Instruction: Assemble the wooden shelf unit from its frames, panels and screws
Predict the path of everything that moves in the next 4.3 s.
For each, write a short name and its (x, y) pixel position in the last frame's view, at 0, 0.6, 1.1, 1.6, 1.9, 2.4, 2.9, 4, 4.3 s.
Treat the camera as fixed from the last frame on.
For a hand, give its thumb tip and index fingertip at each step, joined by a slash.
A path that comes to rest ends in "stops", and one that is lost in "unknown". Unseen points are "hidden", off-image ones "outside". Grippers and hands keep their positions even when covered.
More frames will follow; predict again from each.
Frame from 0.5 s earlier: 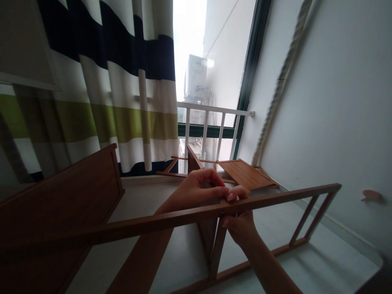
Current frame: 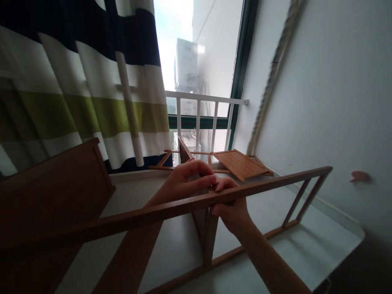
long wooden side frame: (199, 202) (205, 200) (208, 200) (209, 199) (211, 198) (211, 200) (209, 201) stops
small metal screw: hidden hidden hidden hidden hidden (227, 203) (222, 214) (216, 207) (216, 206)
left hand: (216, 181)/(212, 181) (204, 191)/(208, 173) (209, 230)/(214, 195) (213, 220)/(209, 187) (220, 201)/(218, 195) (216, 201)/(221, 198) (215, 199)/(222, 195) (211, 202)/(218, 195) (212, 204)/(218, 197)
right hand: (211, 211)/(219, 193) (211, 211)/(221, 192) (214, 208)/(221, 193) (216, 207)/(219, 193) (217, 207)/(219, 199) (231, 214)/(229, 207) (227, 233)/(218, 233) (216, 215)/(221, 203) (217, 214)/(221, 207)

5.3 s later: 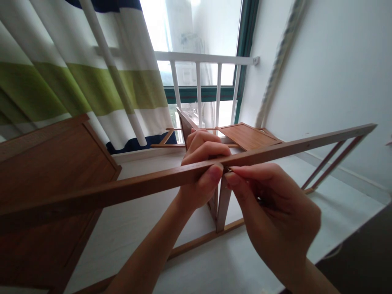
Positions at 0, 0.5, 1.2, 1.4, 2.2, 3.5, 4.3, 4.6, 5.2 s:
right hand: (231, 183)/(234, 177) (230, 185)/(233, 172) (259, 217)/(251, 224) (254, 225)/(245, 230) (251, 242)/(241, 230) (244, 208)/(242, 211) (241, 200)/(240, 203) (242, 197)/(239, 199) (243, 197)/(243, 187)

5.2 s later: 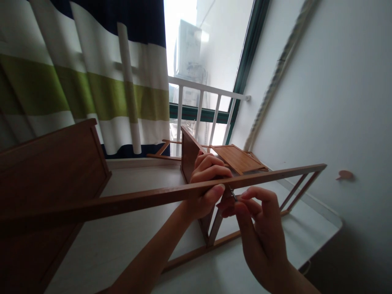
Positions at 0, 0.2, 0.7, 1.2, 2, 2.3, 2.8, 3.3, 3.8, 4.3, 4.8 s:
L-shaped hex key: (236, 197) (234, 197) (224, 213) (221, 214) (250, 179) (251, 183) (241, 200) (230, 209) (216, 213) (221, 193) (246, 176)
left hand: (225, 185)/(232, 183) (224, 185)/(232, 183) (224, 185)/(231, 183) (223, 184)/(231, 182) (219, 184)/(232, 183) stops
right hand: (240, 209)/(242, 200) (241, 207)/(240, 202) (237, 209)/(234, 202) (234, 217)/(227, 198) (243, 192)/(261, 158) (242, 193)/(252, 180) (241, 208)/(241, 195) (233, 209)/(234, 211) (230, 209)/(225, 202) (224, 218)/(220, 196) (236, 189)/(241, 163)

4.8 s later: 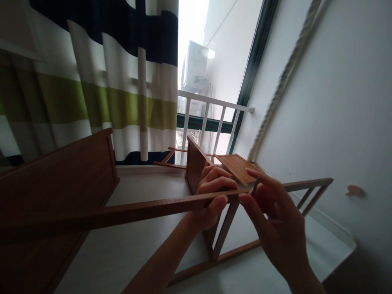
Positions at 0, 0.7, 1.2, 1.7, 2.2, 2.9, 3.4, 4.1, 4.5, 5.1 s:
L-shaped hex key: (254, 189) (250, 210) (242, 212) (239, 211) (238, 207) (235, 223) (225, 220) (259, 192) (252, 207) (237, 223)
right hand: (244, 201)/(249, 176) (251, 216)/(252, 203) (240, 223)/(238, 226) (236, 222)/(241, 218) (230, 230)/(227, 222) (243, 236)/(224, 207) (236, 226)/(224, 208) (247, 204)/(258, 178) (247, 209)/(258, 205) (244, 216)/(243, 223)

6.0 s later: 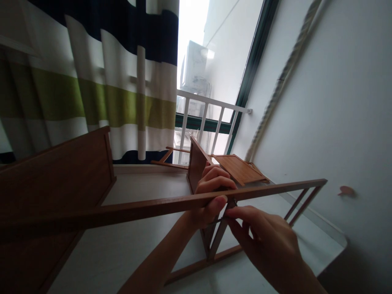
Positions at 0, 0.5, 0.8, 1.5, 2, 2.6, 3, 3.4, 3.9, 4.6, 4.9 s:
L-shaped hex key: (219, 220) (220, 213) (243, 192) (254, 192) (251, 206) (239, 213) (225, 211) (236, 193) (252, 200) (244, 209) (239, 213)
left hand: (228, 199)/(237, 195) (225, 199)/(237, 195) (231, 203)/(237, 194) (235, 205)/(236, 194) (232, 205)/(236, 195) (237, 213)/(235, 192) (234, 203)/(234, 190) (236, 210)/(235, 191) (236, 214)/(238, 189) (236, 214)/(237, 190) (238, 219)/(236, 191)
right hand: (234, 226)/(229, 218) (234, 218)/(231, 220) (239, 208)/(244, 184) (245, 205)/(264, 180) (263, 209)/(266, 204) (237, 231)/(239, 238) (221, 225)/(219, 226) (225, 218)/(224, 225) (250, 202)/(239, 193) (248, 214)/(256, 216) (234, 222)/(238, 230)

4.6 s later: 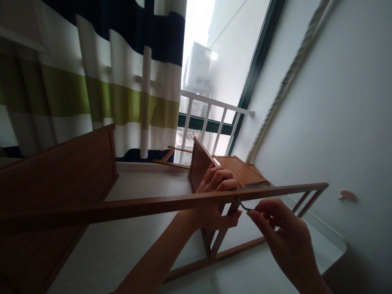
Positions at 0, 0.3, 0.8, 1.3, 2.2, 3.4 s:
L-shaped hex key: (247, 209) (242, 212) (230, 214) (252, 200) (249, 206) (241, 204)
right hand: (251, 214)/(259, 217) (237, 222)/(241, 229) (226, 225)/(234, 229) (250, 195)/(263, 193) (255, 213)/(258, 206) (244, 217)/(245, 215)

